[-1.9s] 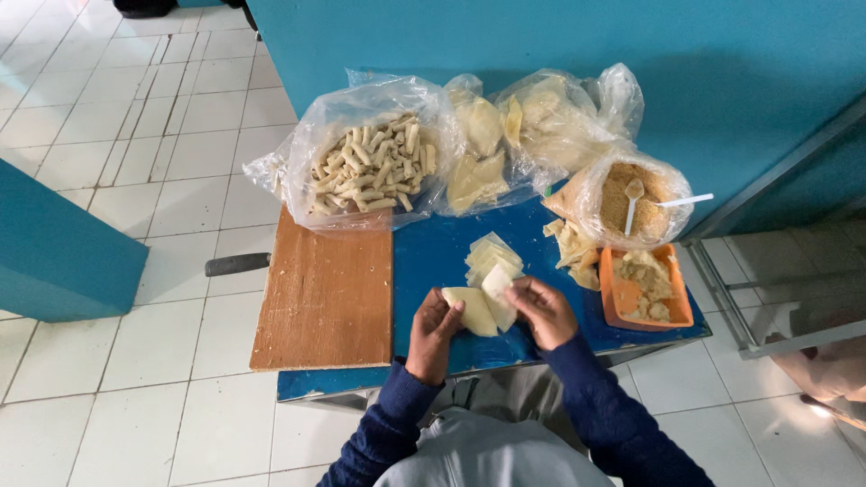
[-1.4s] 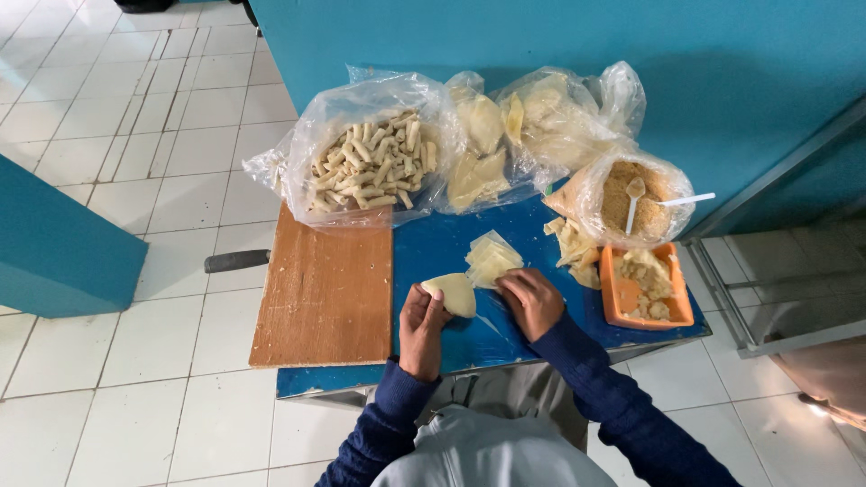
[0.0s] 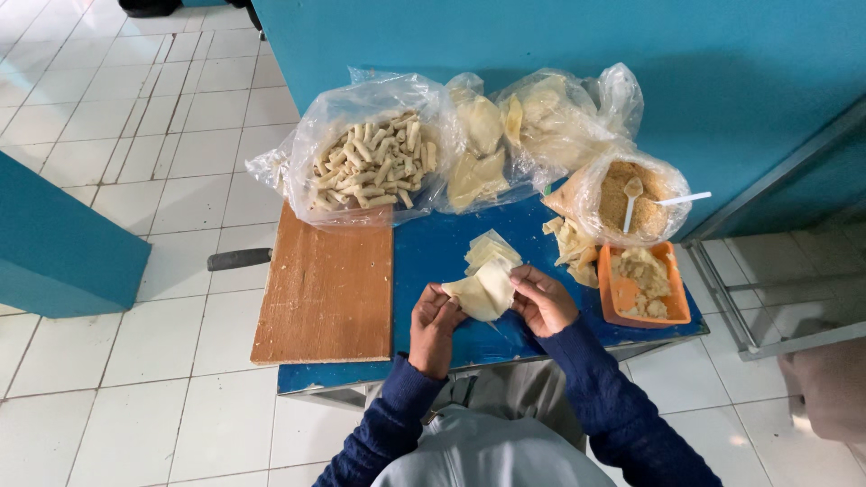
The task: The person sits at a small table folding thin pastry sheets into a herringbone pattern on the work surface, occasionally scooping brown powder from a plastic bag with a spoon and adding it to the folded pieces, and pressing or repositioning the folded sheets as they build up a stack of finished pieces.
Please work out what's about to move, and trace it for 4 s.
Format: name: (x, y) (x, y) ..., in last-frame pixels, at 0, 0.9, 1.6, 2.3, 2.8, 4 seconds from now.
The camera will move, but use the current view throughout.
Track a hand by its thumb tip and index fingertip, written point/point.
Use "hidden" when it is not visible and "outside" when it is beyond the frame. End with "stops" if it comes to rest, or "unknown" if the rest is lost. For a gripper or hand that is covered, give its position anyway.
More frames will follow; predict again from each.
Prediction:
small stack of pale pastry sheets: (470, 296) (457, 285) (454, 293) (453, 308) (447, 295) (503, 310)
thin pale pastry sheet: (497, 283) (518, 258) (497, 282) (493, 283) hidden hidden
thin pale pastry sheet: hidden hidden hidden (521, 265) (495, 290) hidden
left hand: (455, 297)/(454, 294) (440, 293)/(442, 296) (447, 289)/(447, 295) (448, 295)/(436, 303) (450, 294)/(438, 303) (486, 329)/(490, 307)
right hand: (513, 276)/(511, 272) (547, 250)/(547, 247) (497, 313)/(496, 294) (528, 265)/(528, 259) (502, 308)/(499, 301) (529, 290)/(528, 288)

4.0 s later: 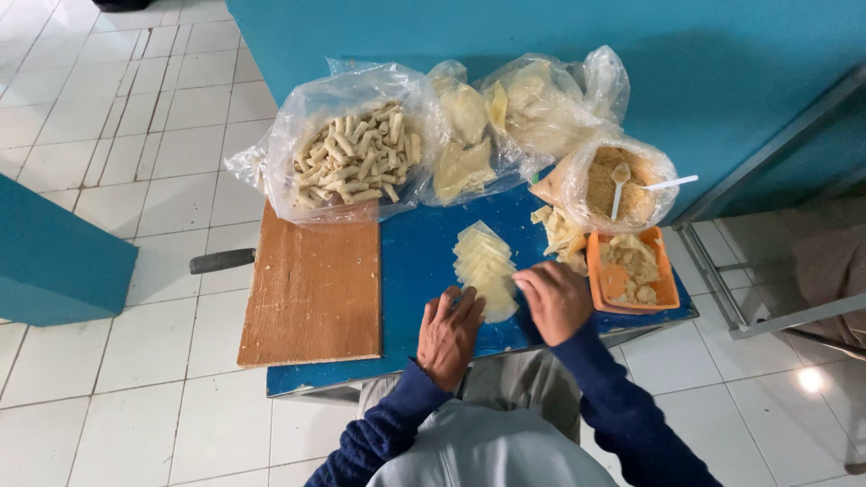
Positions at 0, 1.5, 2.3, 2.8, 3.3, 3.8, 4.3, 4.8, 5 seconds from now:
left hand: (479, 321)/(482, 299) (473, 323)/(477, 294) (474, 315)/(477, 293) (480, 306)/(474, 269) (480, 300)/(474, 271) (481, 293)/(476, 274) (476, 283)/(468, 247) (480, 279)/(469, 250) (480, 276)/(470, 249)
right hand: (521, 280)/(519, 278) (595, 297)/(586, 264) (528, 296)/(497, 272) (522, 290)/(487, 264) (531, 265)/(501, 238) (522, 257)/(489, 234) (530, 268)/(481, 242) (519, 235)/(469, 215) (521, 230)/(479, 205)

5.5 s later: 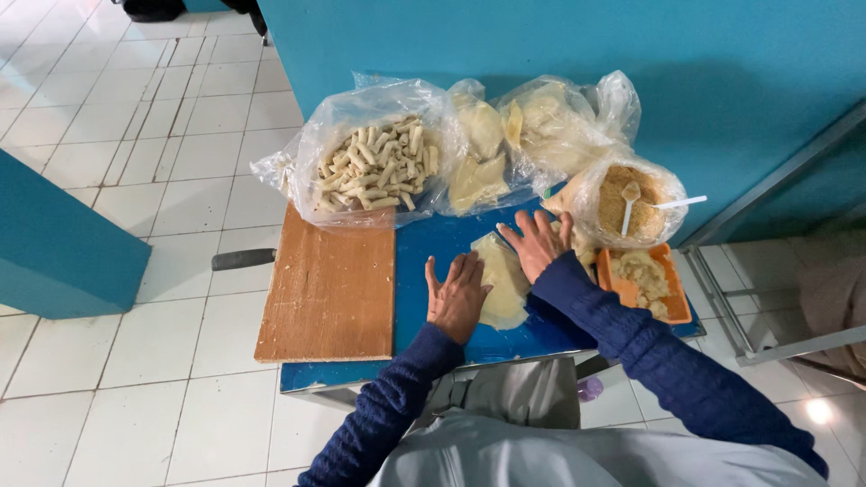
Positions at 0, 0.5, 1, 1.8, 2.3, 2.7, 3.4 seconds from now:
white plastic spoon: (628, 210) (628, 210) (628, 210) (628, 210) (625, 212) (623, 222) (613, 221)
right hand: (520, 243)/(496, 226) (527, 244)/(503, 233) (501, 237)/(495, 232) (704, 204)/(694, 201) (635, 235)/(618, 229) (626, 223)/(626, 221) (624, 222)/(614, 215)

